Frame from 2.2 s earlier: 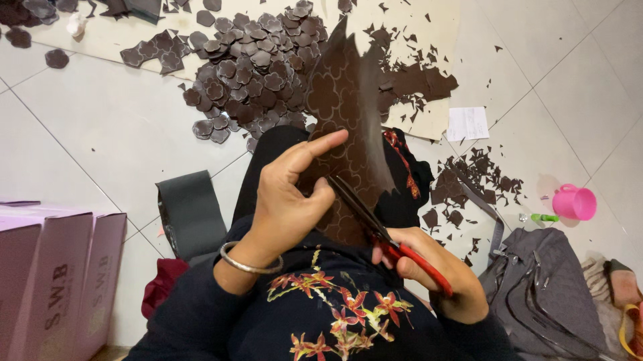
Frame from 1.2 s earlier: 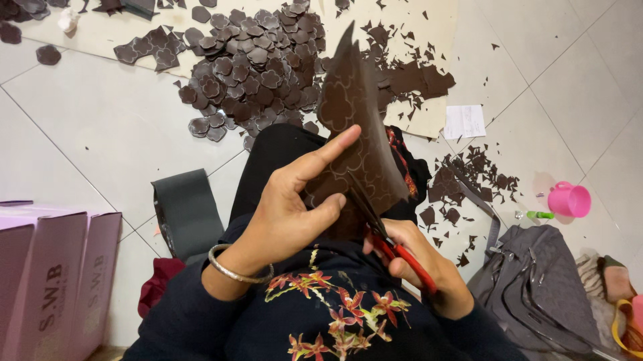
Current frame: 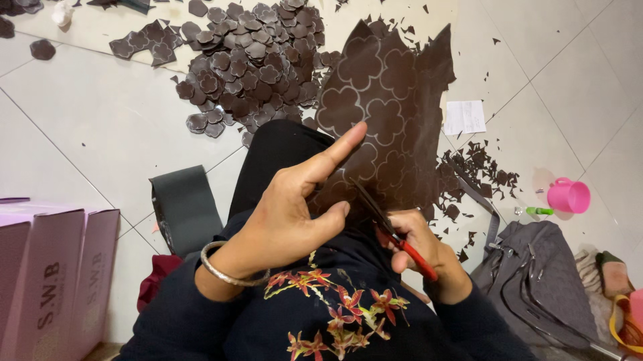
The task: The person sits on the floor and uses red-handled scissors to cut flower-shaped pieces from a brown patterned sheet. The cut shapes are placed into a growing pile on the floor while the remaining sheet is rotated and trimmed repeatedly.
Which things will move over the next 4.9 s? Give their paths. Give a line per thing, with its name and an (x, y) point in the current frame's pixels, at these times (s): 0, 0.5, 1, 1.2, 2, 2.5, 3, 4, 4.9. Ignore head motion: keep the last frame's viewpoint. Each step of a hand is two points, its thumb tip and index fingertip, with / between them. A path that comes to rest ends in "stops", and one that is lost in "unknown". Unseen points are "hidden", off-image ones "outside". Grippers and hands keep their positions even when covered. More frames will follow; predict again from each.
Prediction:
red-handled scissors: (392, 235) (402, 228) (405, 226) (404, 225) (396, 226) (388, 227) (383, 229) (381, 222) (366, 199)
brown flower-patterned sheet: (384, 122) (396, 122) (402, 128) (409, 128) (386, 131) (378, 128) (370, 125) (380, 125) (344, 145)
left hand: (342, 210)/(361, 125) (346, 210)/(361, 130) (341, 211)/(374, 136) (341, 212)/(380, 139) (350, 202)/(377, 128) (348, 197)/(371, 119) (347, 199)/(364, 123) (343, 205)/(371, 128) (321, 178)/(303, 104)
right hand: (404, 270)/(393, 245) (412, 266)/(401, 236) (434, 258)/(402, 244) (438, 255)/(404, 244) (421, 250)/(395, 242) (416, 249)/(386, 247) (401, 256)/(378, 246) (401, 250)/(384, 245) (394, 220)/(353, 225)

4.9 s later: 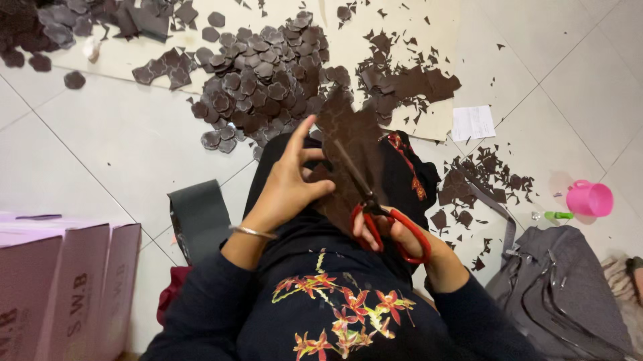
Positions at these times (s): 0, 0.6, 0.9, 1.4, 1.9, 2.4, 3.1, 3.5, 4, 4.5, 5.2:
red-handled scissors: (374, 207) (402, 172) (402, 175) (356, 196) (353, 205) (354, 206) (355, 209) (355, 207) (363, 212) stops
brown flower-patterned sheet: (350, 155) (317, 145) stops
brown flower-shaped cutout: (320, 172) (342, 186) (337, 182) (318, 172) (321, 176) (320, 176) (321, 178) (322, 179) (329, 184) stops
left hand: (329, 188)/(309, 118) (338, 191)/(335, 174) (337, 189)/(329, 167) (327, 176)/(323, 162) (331, 178)/(325, 165) (330, 179)/(322, 164) (331, 182)/(319, 165) (331, 184)/(321, 169) (335, 192)/(336, 188) stops
right hand: (401, 227)/(362, 234) (356, 189)/(366, 185) (356, 193)/(365, 186) (353, 224)/(343, 199) (357, 232)/(337, 212) (367, 233)/(346, 225) (371, 235)/(355, 231) (369, 232)/(355, 231) (373, 249)/(346, 211) (379, 255)/(351, 222) (376, 247)/(359, 230)

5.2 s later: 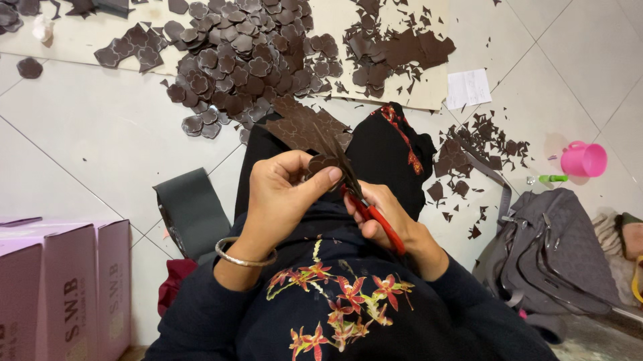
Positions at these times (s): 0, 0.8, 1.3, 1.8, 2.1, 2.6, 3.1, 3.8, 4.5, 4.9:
red-handled scissors: (360, 196) (364, 191) (365, 190) (364, 197) (363, 198) (363, 200) (364, 202) (362, 197) (361, 183) (358, 178)
brown flower-shaped cutout: (323, 168) (324, 170) (323, 166) (325, 177) (324, 181) (322, 183) (322, 183) (321, 179) (317, 162) (317, 155)
left hand: (334, 173)/(331, 174) (334, 177)/(329, 179) (329, 169)/(330, 165) (329, 178)/(326, 178) (331, 181)/(329, 181) (332, 181)/(326, 189) (332, 180)/(327, 187) (329, 177)/(324, 184) (325, 164)/(326, 157) (319, 160)/(323, 153)
right hand: (376, 230)/(356, 210) (385, 227)/(356, 207) (378, 228)/(356, 201) (374, 235)/(350, 201) (377, 240)/(351, 207) (384, 238)/(363, 216) (389, 242)/(360, 216) (389, 237)/(362, 213) (372, 220)/(356, 197) (366, 204)/(359, 200)

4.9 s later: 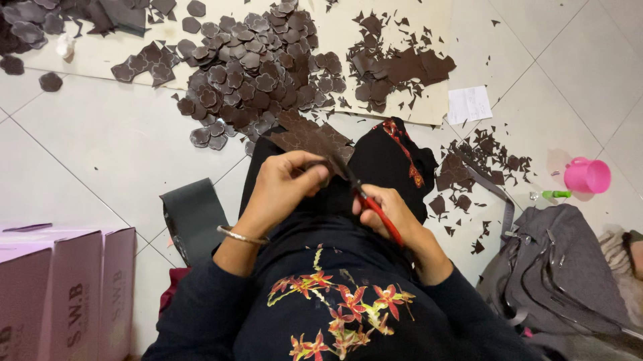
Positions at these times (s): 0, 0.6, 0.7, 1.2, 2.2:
red-handled scissors: (360, 191) (363, 176) (363, 175) (358, 177) (355, 176)
brown flower-shaped cutout: (320, 167) (297, 149) (297, 147) hidden hidden
left hand: (322, 172)/(325, 165) (279, 138)/(296, 138) (282, 139)/(295, 136) (254, 107)/(227, 64) outside
right hand: (367, 216)/(360, 212) (374, 157)/(347, 183) (371, 157)/(346, 182) (361, 159)/(343, 181) (351, 164)/(338, 181)

